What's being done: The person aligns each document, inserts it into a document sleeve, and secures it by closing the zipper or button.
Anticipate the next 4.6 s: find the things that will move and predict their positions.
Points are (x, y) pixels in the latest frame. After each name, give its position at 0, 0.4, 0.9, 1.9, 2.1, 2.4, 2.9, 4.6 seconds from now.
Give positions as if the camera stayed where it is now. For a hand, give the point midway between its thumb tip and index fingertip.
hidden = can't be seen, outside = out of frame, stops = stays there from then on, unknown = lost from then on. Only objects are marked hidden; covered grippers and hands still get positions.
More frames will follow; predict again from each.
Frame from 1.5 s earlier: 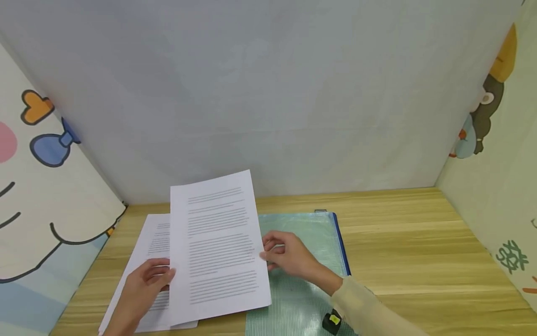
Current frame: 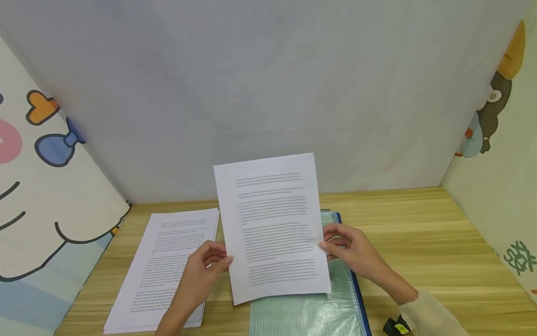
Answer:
printed white document: (273, 229) (284, 229) (290, 236) (295, 236) (296, 236) (298, 236) (312, 234) (389, 253)
left hand: (230, 250) (239, 250) (243, 254) (246, 256) (247, 250) (248, 248) (260, 242) (317, 251)
right hand: (313, 237) (325, 236) (330, 238) (336, 225) (337, 226) (339, 226) (351, 223) (416, 240)

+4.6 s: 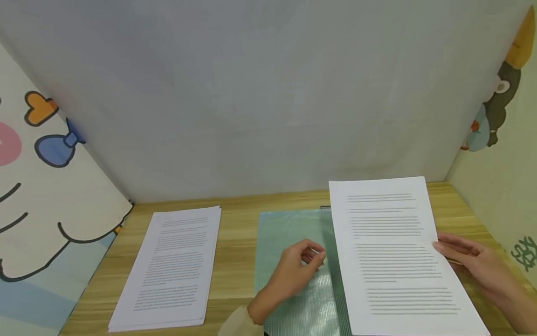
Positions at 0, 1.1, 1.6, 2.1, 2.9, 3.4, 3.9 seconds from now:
printed white document: (393, 250) hidden hidden (419, 258) (423, 253) (417, 253) hidden
left hand: (319, 249) (343, 268) (346, 270) (338, 269) (339, 266) (337, 265) (335, 261)

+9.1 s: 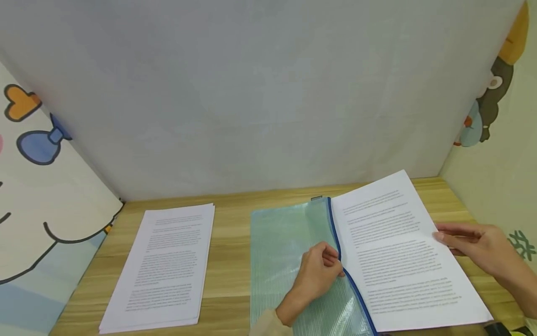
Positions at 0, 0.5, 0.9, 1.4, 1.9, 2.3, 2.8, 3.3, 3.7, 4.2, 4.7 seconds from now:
printed white document: (392, 250) (384, 252) (374, 252) (360, 254) (346, 256) (336, 258) (324, 259) (315, 260) (307, 259) (302, 260) (298, 261)
right hand: (420, 228) (413, 227) (404, 230) (390, 234) (375, 238) (367, 239) (356, 242) (347, 243) (340, 245) (337, 246) (336, 248)

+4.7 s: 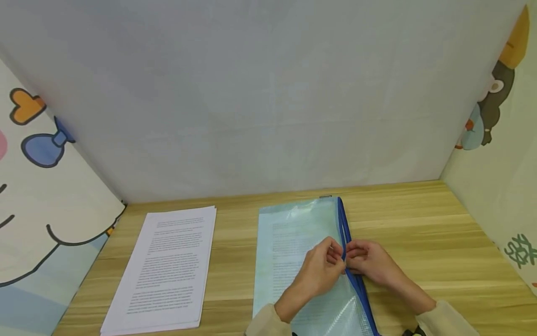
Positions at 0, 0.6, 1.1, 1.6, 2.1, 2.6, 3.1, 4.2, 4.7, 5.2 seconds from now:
left hand: (334, 254) (336, 259) (338, 260) (340, 257) (315, 250) (288, 244) (269, 242) (229, 240) (208, 242) (190, 248)
right hand: (337, 251) (343, 243) (345, 238) (339, 235) (327, 233) (320, 230) (310, 225) (281, 230) (261, 238) (243, 248)

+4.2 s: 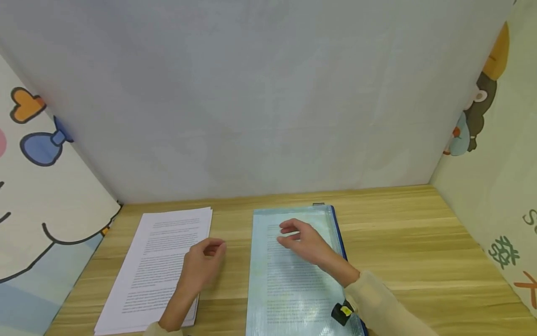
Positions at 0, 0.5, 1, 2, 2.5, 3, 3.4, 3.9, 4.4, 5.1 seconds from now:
printed white document: (160, 266) (160, 266) (160, 266) (160, 266) (160, 266) (160, 266) (159, 266) (156, 258) (153, 257) (157, 260)
left hand: (225, 240) (204, 242) (186, 247) (153, 259) (133, 270) (116, 281) (117, 283) (112, 279) (109, 279) (115, 276)
right hand: (275, 230) (256, 239) (239, 248) (214, 261) (207, 266) (200, 269) (193, 279) (193, 275) (197, 275) (199, 262)

